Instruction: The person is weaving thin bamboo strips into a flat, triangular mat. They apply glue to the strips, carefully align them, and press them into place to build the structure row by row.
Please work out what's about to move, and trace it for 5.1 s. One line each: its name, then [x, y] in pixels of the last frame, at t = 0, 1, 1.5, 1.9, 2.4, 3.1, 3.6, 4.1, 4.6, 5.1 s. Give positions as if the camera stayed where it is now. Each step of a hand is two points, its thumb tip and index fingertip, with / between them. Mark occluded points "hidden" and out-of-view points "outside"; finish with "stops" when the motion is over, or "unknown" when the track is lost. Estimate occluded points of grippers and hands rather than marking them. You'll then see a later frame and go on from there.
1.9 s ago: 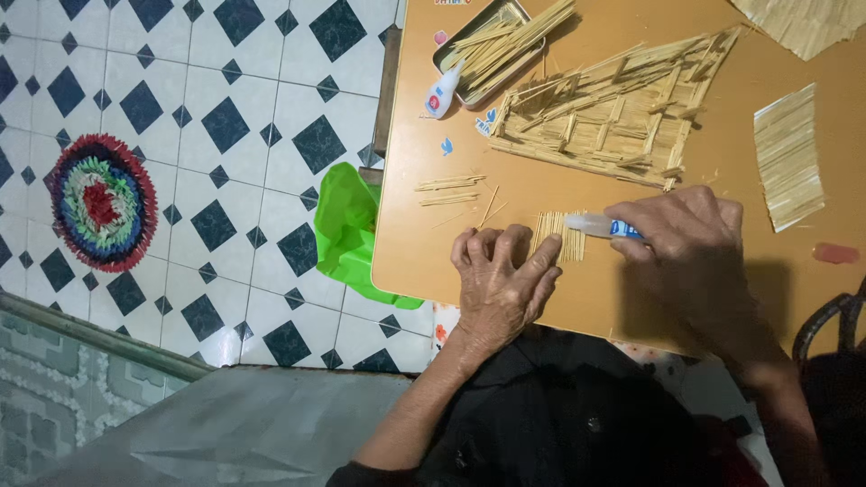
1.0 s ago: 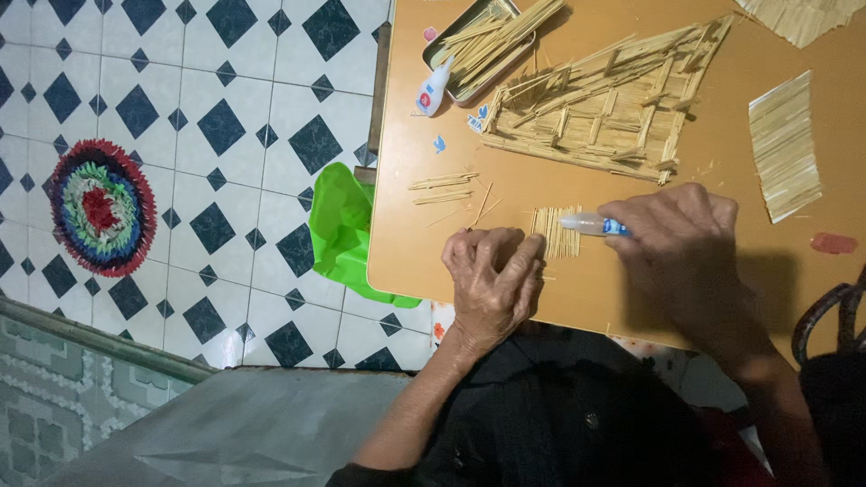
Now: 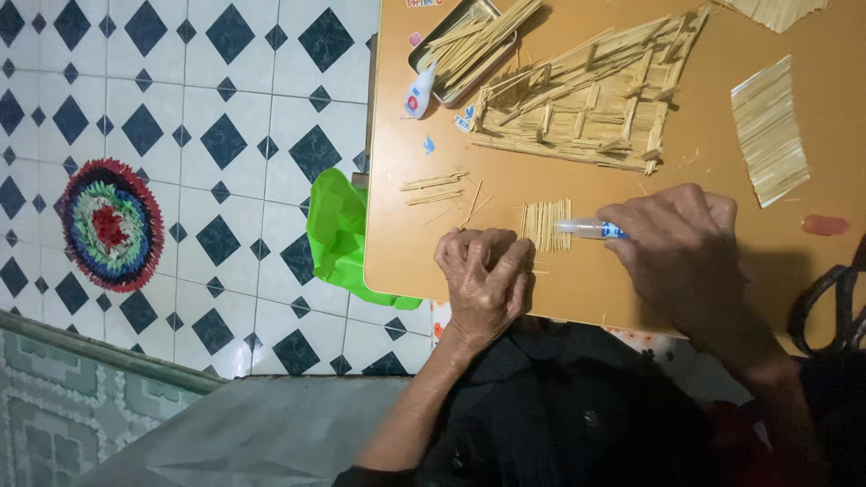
clear glue bottle with blue label: [593, 229] [609, 236] [597, 243] [605, 254] [589, 252] [563, 245] [585, 242] [811, 111] outside outside
left hand: [517, 256]/[529, 244] [517, 257]/[527, 242] [517, 260]/[533, 252] [523, 268]/[535, 260] [520, 270]/[531, 260] [513, 266]/[512, 247] [514, 271]/[499, 240] [522, 265]/[516, 244] [515, 272]/[515, 250] [549, 280]/[551, 263]
right hand: [613, 226]/[609, 221] [621, 248]/[614, 227] [607, 261]/[603, 228] [616, 278]/[615, 246] [608, 271]/[601, 242] [582, 258]/[574, 234] [598, 264]/[589, 233] [849, 129]/[801, 121] outside [864, 36]/outside

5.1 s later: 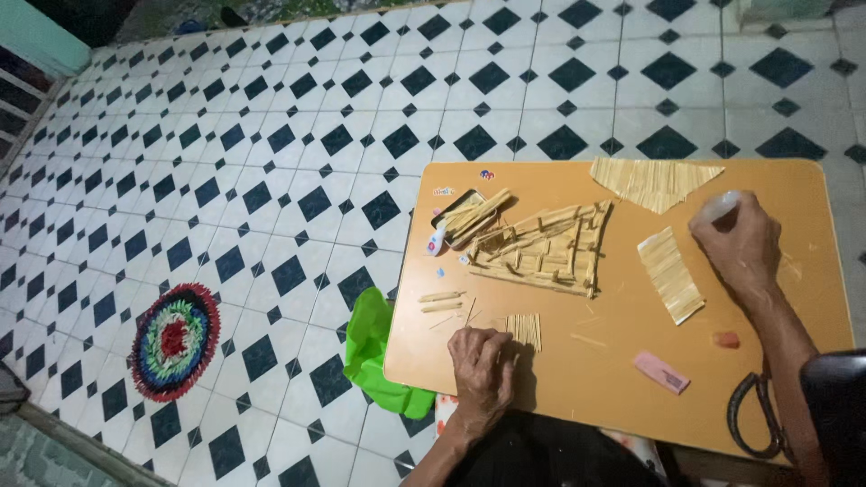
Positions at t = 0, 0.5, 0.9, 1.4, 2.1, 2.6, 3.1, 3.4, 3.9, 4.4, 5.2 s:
left hand: [510, 351]/[509, 338] [514, 354]/[516, 346] [489, 347]/[491, 336] [491, 339]/[489, 328] [475, 320]/[474, 317] [457, 262]/[453, 247] [482, 242]/[483, 225] [480, 241]/[481, 226] [482, 242]/[482, 228] [490, 320]/[489, 314] [495, 323]/[497, 313]
right hand: [698, 215]/[729, 209] [692, 231]/[725, 204] [737, 253]/[757, 222] [539, 331]/[529, 317] [509, 313]/[505, 308] [499, 222]/[492, 222] [500, 230]/[486, 225] [505, 234]/[493, 225] [505, 233]/[492, 225] [531, 320]/[527, 306] [532, 314]/[526, 310]

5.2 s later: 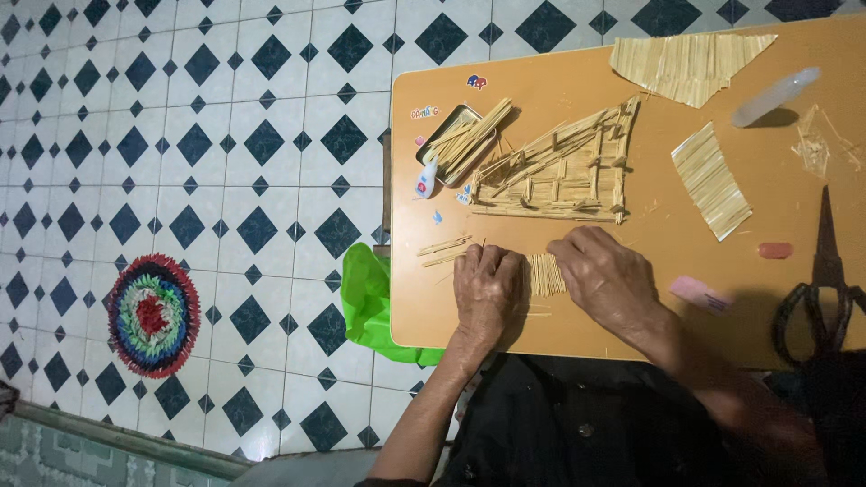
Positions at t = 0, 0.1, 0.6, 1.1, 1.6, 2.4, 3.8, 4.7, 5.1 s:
left hand: [515, 273]/[518, 264] [514, 271]/[517, 261] [515, 268]/[516, 260] [516, 261]/[515, 255] [515, 263]/[516, 259] [519, 254]/[515, 257] [519, 270]/[522, 261] [549, 268]/[545, 254] [550, 270]/[538, 273]
right hand: [561, 261]/[553, 256] [556, 261]/[550, 255] [569, 261]/[559, 248] [571, 262]/[559, 244] [561, 257]/[555, 239] [544, 258]/[543, 253] [541, 255]/[544, 256] [550, 250]/[545, 253] [536, 242]/[530, 243]

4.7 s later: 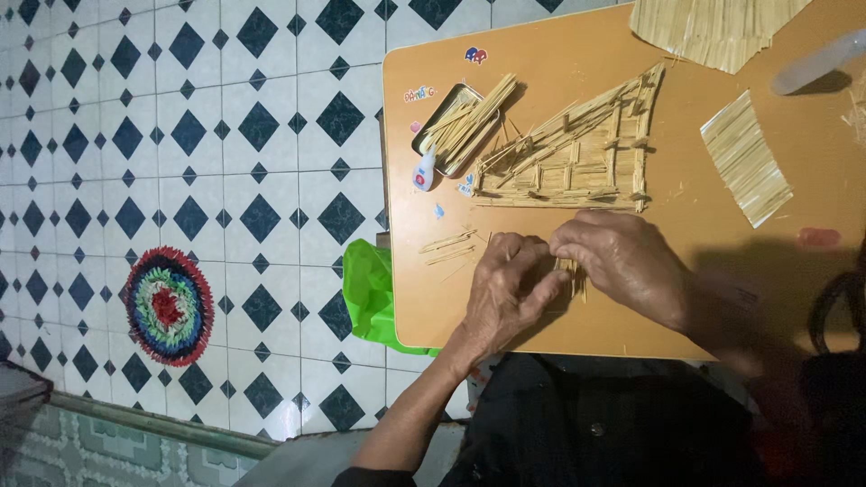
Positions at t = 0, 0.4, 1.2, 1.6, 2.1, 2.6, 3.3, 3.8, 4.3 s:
bunch of short bamboo strips: [570, 275] [554, 268] [541, 248] [504, 137] [451, 115] [450, 113] [457, 105] [462, 103] [457, 108]
left hand: [562, 272]/[557, 256] [563, 271]/[550, 274] [552, 238]/[548, 247] [530, 138]/[519, 157] [457, 123]/[455, 145] [460, 123]/[455, 143] [465, 114]/[460, 134] [470, 116]/[466, 133] [467, 122]/[464, 137]
right hand: [563, 248]/[558, 251] [548, 244]/[541, 245] [536, 229]/[533, 228] [499, 117]/[514, 114] [528, 88]/[532, 94] [514, 133]/[522, 131] [511, 136]/[519, 137] [517, 132]/[527, 133] [518, 104]/[524, 108]

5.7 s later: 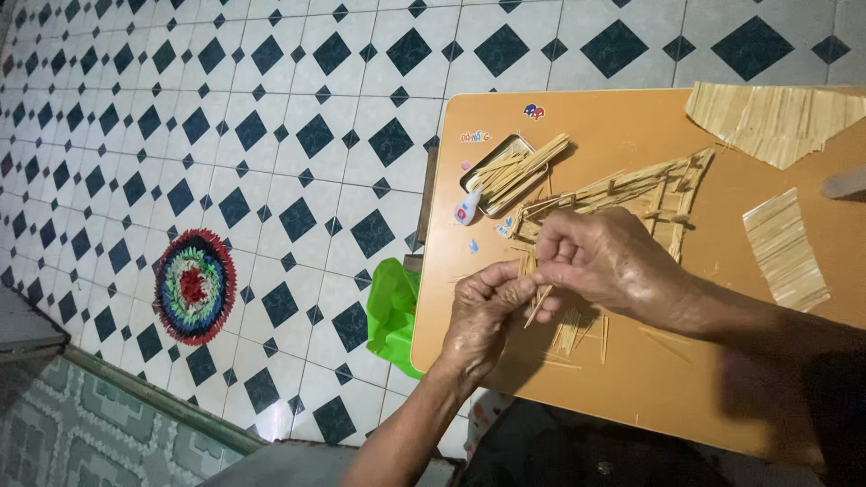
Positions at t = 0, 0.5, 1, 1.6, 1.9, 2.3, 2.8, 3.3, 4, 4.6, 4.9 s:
bunch of short bamboo strips: [526, 268] [544, 289] [518, 275] [513, 260] [514, 255] [509, 253] [509, 257] [510, 263] [514, 276] stops
single thin bamboo strip: [539, 306] [566, 310] [537, 302] [531, 287] [534, 282] [530, 281] [530, 282] [533, 287] [536, 296] stops
left hand: [534, 280]/[539, 271] [555, 292]/[567, 289] [529, 284]/[535, 292] [521, 268]/[532, 276] [524, 265]/[532, 273] [520, 262]/[522, 272] [522, 265]/[527, 271] [520, 272]/[530, 274] [524, 285]/[534, 282] [525, 289]/[528, 288] [523, 287]/[523, 289]
right hand: [541, 272]/[544, 262] [542, 274]/[545, 262] [563, 180]/[564, 187] [555, 181]/[574, 178] [560, 172]/[567, 177] [567, 155]/[580, 165] [565, 161]/[555, 160] [569, 170]/[568, 179] [574, 170]/[571, 172] [568, 183]/[569, 186] [563, 187]/[560, 184]

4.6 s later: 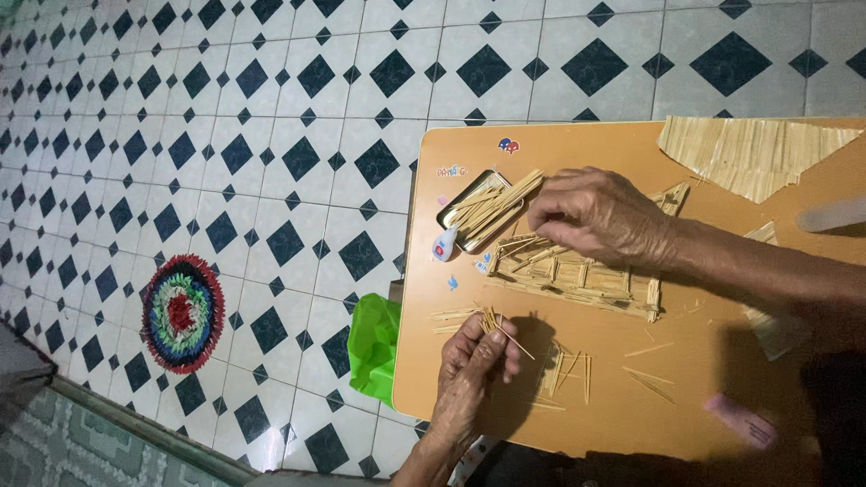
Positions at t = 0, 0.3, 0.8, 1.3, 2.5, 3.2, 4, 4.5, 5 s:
right hand: [539, 226]/[539, 229] [535, 228]/[531, 226] [535, 227]/[532, 225] [530, 231]/[525, 227] [538, 226]/[536, 227] [549, 221]/[551, 227] [533, 231]/[532, 229] [537, 231]/[526, 224] [535, 228]/[516, 219]

